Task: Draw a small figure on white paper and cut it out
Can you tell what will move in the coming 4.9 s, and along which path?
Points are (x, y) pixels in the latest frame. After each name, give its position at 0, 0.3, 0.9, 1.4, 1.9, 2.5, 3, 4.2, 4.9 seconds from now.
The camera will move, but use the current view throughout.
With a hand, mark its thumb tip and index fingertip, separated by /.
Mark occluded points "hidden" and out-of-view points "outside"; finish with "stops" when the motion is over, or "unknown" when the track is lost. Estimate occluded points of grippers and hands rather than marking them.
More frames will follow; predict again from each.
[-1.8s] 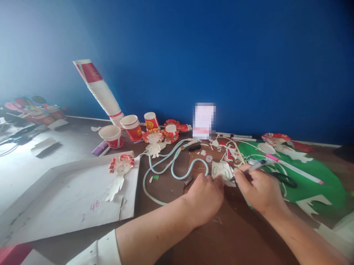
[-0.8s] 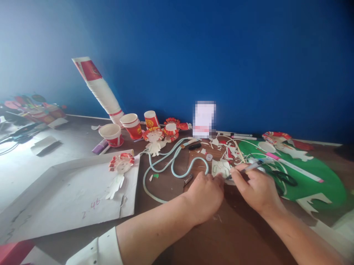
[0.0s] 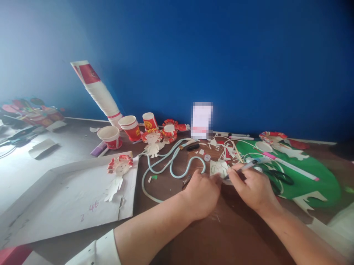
grey and black marker pen: (243, 168) (244, 168) (244, 174) (250, 181) (257, 192) (258, 193) (264, 194) (254, 192) (251, 193)
left hand: (216, 193)/(219, 182) (215, 193)/(220, 183) (216, 193)/(219, 182) (216, 195)/(218, 185) (215, 197)/(216, 188) (216, 197)/(218, 188) (214, 197)/(218, 185) (210, 196)/(221, 165) (211, 195)/(221, 166)
right hand: (230, 169)/(230, 173) (231, 169)/(230, 174) (230, 172)/(229, 178) (236, 179)/(232, 180) (239, 184)/(234, 184) (240, 187)/(236, 186) (244, 187)/(239, 185) (236, 187)/(231, 183) (232, 186)/(229, 184)

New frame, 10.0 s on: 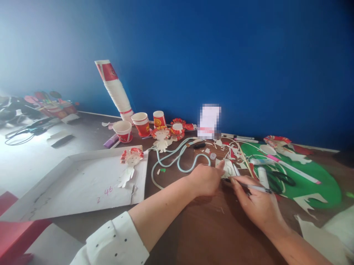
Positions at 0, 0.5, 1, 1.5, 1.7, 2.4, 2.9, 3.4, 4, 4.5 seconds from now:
grey and black marker pen: (250, 186) (250, 186) (249, 183) (248, 185) (249, 187) (248, 190) (245, 189) (246, 189) (248, 189) (257, 188)
left hand: (216, 185)/(224, 171) (216, 185)/(225, 171) (215, 186)/(224, 168) (215, 185)/(223, 161) (214, 185)/(223, 161) (216, 184)/(220, 158) (216, 184)/(220, 158) (216, 183)/(221, 159) (215, 183)/(221, 159) (214, 186)/(225, 163)
right hand: (234, 181)/(231, 179) (234, 181)/(231, 178) (235, 178)/(233, 176) (234, 180)/(231, 176) (234, 181)/(230, 176) (232, 184)/(229, 178) (230, 183)/(226, 178) (232, 183)/(228, 178) (233, 183)/(229, 179) (245, 178)/(241, 168)

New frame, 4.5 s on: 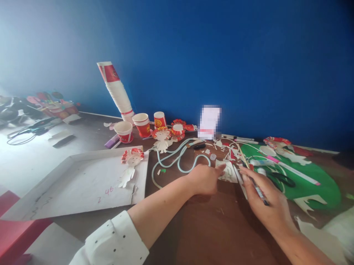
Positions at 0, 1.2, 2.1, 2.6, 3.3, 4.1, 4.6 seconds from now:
grey and black marker pen: (257, 188) (249, 188) (261, 184) (258, 185) (252, 184) (242, 182) (259, 187)
small white paper piece: (227, 172) (231, 171) (231, 171) (231, 171) (231, 171) (230, 171) (239, 164)
white paper figure cutout: (226, 172) (197, 150) (200, 155) stops
left hand: (214, 186)/(225, 164) (209, 161)/(210, 158) (212, 174)/(214, 160) (221, 177)/(217, 163) (219, 178)/(218, 164) (218, 177)/(218, 162) (219, 170)/(221, 157)
right hand: (245, 179)/(240, 168) (243, 179)/(239, 168) (255, 177)/(251, 164) (252, 177)/(249, 164) (245, 177)/(244, 165) (240, 177)/(243, 168) (248, 173)/(259, 170)

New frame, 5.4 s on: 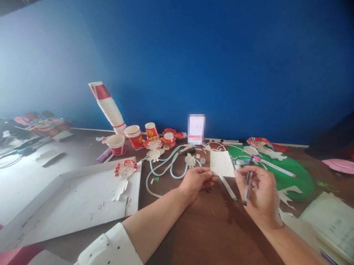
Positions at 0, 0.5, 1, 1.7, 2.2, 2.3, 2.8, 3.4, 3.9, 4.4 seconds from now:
grey and black marker pen: (248, 184) (242, 201) (240, 202) (237, 187) (235, 189) (235, 190) (242, 192) (231, 194) (228, 195) (226, 196)
small white paper piece: (222, 163) (221, 163) (221, 163) (218, 183) (215, 186) stops
white paper figure cutout: (190, 160) (190, 160) (190, 160) (190, 160) (191, 161) (192, 161) (210, 169) (213, 180) stops
left hand: (215, 172)/(214, 172) (216, 171)/(215, 173) (216, 172)/(215, 172) (211, 183)/(209, 185) (189, 157)/(185, 160) (190, 160)/(186, 162) (205, 166)/(202, 170) (208, 176)/(204, 180) (205, 177)/(203, 177) (205, 178)/(203, 178)
right hand: (236, 173)/(241, 169) (225, 186)/(218, 177) (224, 187)/(217, 177) (227, 181)/(228, 171) (227, 182)/(225, 173) (227, 182)/(225, 173) (230, 180)/(229, 170) (227, 184)/(223, 176) (228, 188)/(221, 181) (225, 190)/(220, 184)

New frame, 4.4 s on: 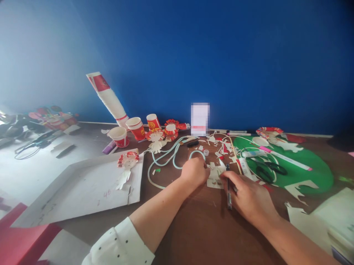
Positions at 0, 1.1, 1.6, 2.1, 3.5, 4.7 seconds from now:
grey and black marker pen: (229, 188) (247, 186) (242, 186) (241, 187) (229, 193) (237, 186)
left hand: (207, 170)/(205, 170) (208, 170)/(206, 170) (208, 169)/(206, 171) (210, 170)/(207, 172) (211, 173)/(214, 174) (214, 178)/(216, 175)
right hand: (228, 182)/(223, 177) (236, 175)/(233, 171) (232, 177)/(230, 174) (233, 178)/(229, 174) (225, 184)/(219, 181) (219, 183)/(215, 181)

